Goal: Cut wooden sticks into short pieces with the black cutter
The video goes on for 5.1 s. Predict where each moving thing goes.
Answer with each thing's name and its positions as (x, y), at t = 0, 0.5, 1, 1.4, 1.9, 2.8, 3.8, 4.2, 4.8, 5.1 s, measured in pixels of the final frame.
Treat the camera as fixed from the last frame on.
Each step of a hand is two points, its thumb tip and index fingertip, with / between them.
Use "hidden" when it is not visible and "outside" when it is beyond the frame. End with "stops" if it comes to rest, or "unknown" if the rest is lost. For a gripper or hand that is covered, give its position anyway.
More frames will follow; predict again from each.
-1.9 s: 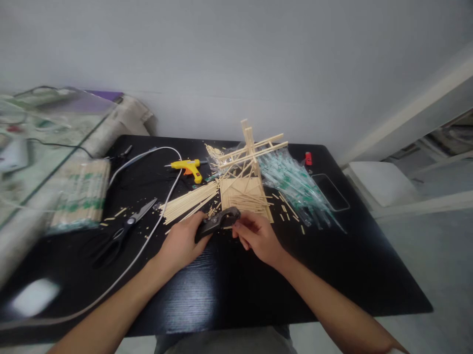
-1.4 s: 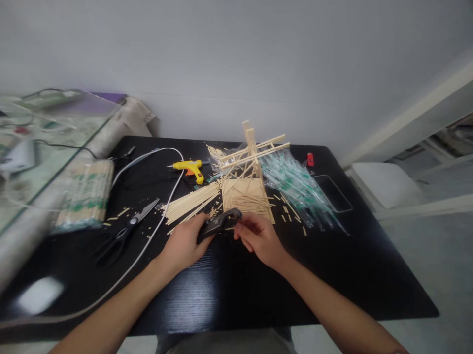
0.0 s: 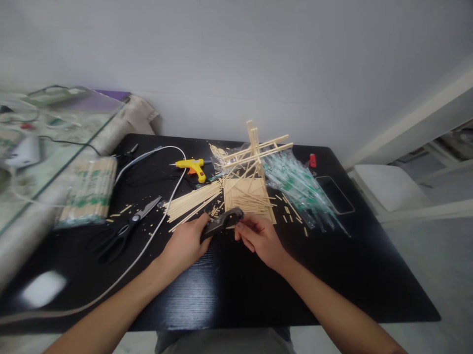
left hand: (209, 231)/(208, 232) (208, 231)/(208, 231) (208, 234)/(214, 229) (208, 234)/(211, 233) (208, 232)/(208, 234) (212, 232)/(217, 222) (214, 230)/(217, 220) (215, 230)/(217, 221) (214, 230)/(216, 223) (214, 231)/(215, 229)
right hand: (235, 223)/(234, 227) (235, 223)/(233, 229) (236, 229)/(234, 241) (236, 227)/(230, 238) (236, 224)/(230, 233) (235, 225)/(233, 235) (235, 224)/(229, 228) stops

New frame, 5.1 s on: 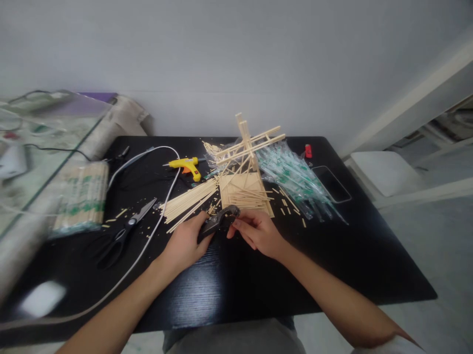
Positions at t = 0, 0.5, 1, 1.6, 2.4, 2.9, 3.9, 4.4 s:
black cutter: (217, 221) (216, 221) (216, 221) (216, 220) (216, 220) (216, 220) (201, 215) (203, 215)
left hand: (212, 229)/(213, 227) (212, 228)/(213, 223) (213, 228)/(214, 222) (213, 228)/(213, 223) (212, 227)/(213, 224) (209, 229)/(207, 231) (213, 218)/(215, 233) (214, 218)/(215, 235)
right hand: (231, 220)/(227, 226) (232, 221)/(225, 223) (232, 221)/(226, 224) (231, 221)/(227, 224) (232, 221)/(226, 224) (231, 220)/(227, 224) (234, 216)/(225, 206) (234, 215)/(225, 207)

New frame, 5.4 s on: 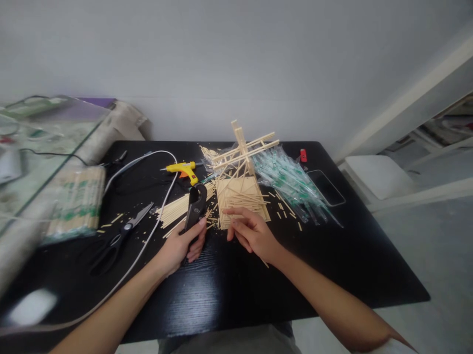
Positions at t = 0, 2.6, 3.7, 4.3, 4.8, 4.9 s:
black cutter: (194, 216) (172, 210) (174, 211) (218, 230) (217, 238) (216, 239)
long wooden stick: (262, 260) (205, 241) (209, 252) (222, 252) (220, 247) (219, 248)
left hand: (207, 218)/(203, 237) (200, 214)/(194, 220) (200, 214)/(195, 224) (216, 236)/(215, 238) (208, 241)/(215, 238) (207, 242)/(214, 238)

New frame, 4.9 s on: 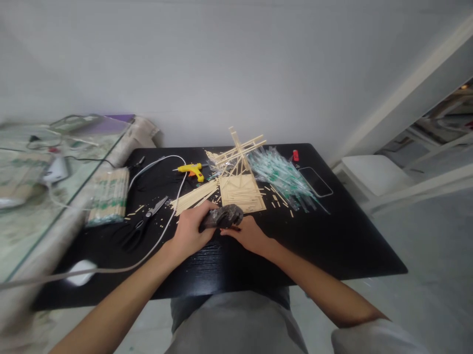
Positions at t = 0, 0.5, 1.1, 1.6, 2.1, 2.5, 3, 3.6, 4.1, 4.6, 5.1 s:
black cutter: (220, 217) (218, 215) (195, 233) (207, 233) (208, 233) (209, 232) (203, 220) (212, 225) (214, 225) (217, 229) (219, 230)
long wooden stick: (222, 230) (222, 228) (222, 222) (220, 222) (220, 222) (220, 221) (233, 226) (226, 223) (228, 226) (231, 234) (233, 235)
left hand: (212, 220)/(218, 216) (217, 221)/(218, 218) (189, 237)/(188, 231) (201, 238)/(197, 229) (198, 239)/(196, 236) (188, 238)/(193, 238) (203, 226)/(197, 217) (214, 226)/(202, 235) (216, 227)/(203, 235) (216, 230)/(210, 237) (219, 230)/(207, 240)
right hand: (221, 231)/(219, 230) (221, 233)/(219, 233) (220, 233)/(220, 233) (223, 231)/(221, 234) (223, 231)/(223, 236) (222, 232)/(225, 237) (237, 234)/(236, 228) (225, 233)/(226, 236) (224, 231)/(228, 237) (231, 240)/(229, 245) (232, 243)/(228, 218)

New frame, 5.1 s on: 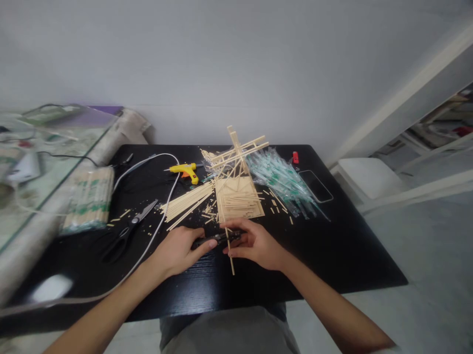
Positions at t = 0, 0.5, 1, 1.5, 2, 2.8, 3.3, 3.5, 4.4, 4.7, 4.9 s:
black cutter: (214, 239) (196, 236) (191, 197) (192, 201) (209, 213) (214, 219) stops
long wooden stick: (229, 247) (234, 246) (224, 247) (225, 217) (228, 215) (230, 216) stops
left hand: (214, 240)/(201, 250) (200, 235)/(186, 248) (210, 208)/(207, 209) (212, 208)/(204, 220) (220, 220)/(212, 235) (203, 224)/(204, 214) (201, 227)/(200, 223) (201, 228)/(199, 227) (202, 228)/(201, 225) (201, 228)/(201, 223) (204, 227)/(202, 228)
right hand: (229, 258)/(225, 227) (228, 252)/(225, 228) (222, 259)/(216, 240) (228, 221)/(227, 207) (231, 208)/(229, 211) (228, 218)/(231, 230) (229, 218)/(232, 234) (228, 218)/(232, 234) (228, 217)/(232, 235) (228, 218)/(232, 236) (229, 218)/(225, 228)

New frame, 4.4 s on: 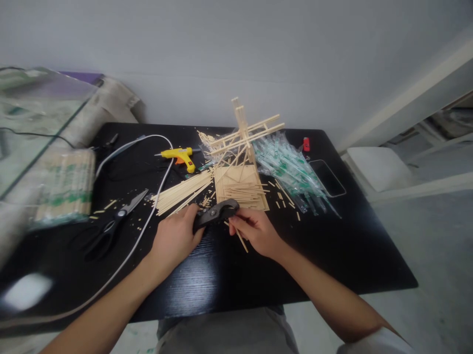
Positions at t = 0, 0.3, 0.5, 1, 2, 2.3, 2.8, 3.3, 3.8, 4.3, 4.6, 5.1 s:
black cutter: (213, 214) (213, 214) (212, 213) (204, 206) (148, 208) (162, 203) (210, 218) (212, 213) (220, 219) (223, 224) (218, 225) (204, 222)
long wooden stick: (231, 216) (232, 216) (232, 216) (227, 240) (202, 221) (196, 236) (217, 227) (221, 237) (222, 237) (219, 234) (217, 233) (214, 231)
left hand: (199, 222)/(197, 218) (198, 222)/(198, 216) (200, 221)/(198, 222) (219, 220)/(215, 232) (184, 221)/(180, 218) (187, 221)/(180, 222) (215, 227)/(210, 229) (217, 223)/(209, 225) (222, 230)/(219, 227) (216, 232)/(220, 229) (215, 234)/(219, 229) (214, 235)/(213, 227)
right hand: (229, 215)/(233, 234) (229, 216)/(233, 235) (229, 216)/(224, 226) (231, 214)/(234, 208) (235, 231)/(236, 209) (226, 243)/(238, 217) (214, 231)/(217, 220) (216, 237)/(218, 218) (216, 234)/(219, 226) (216, 234)/(215, 231) (215, 236)/(212, 236) (212, 237)/(210, 237)

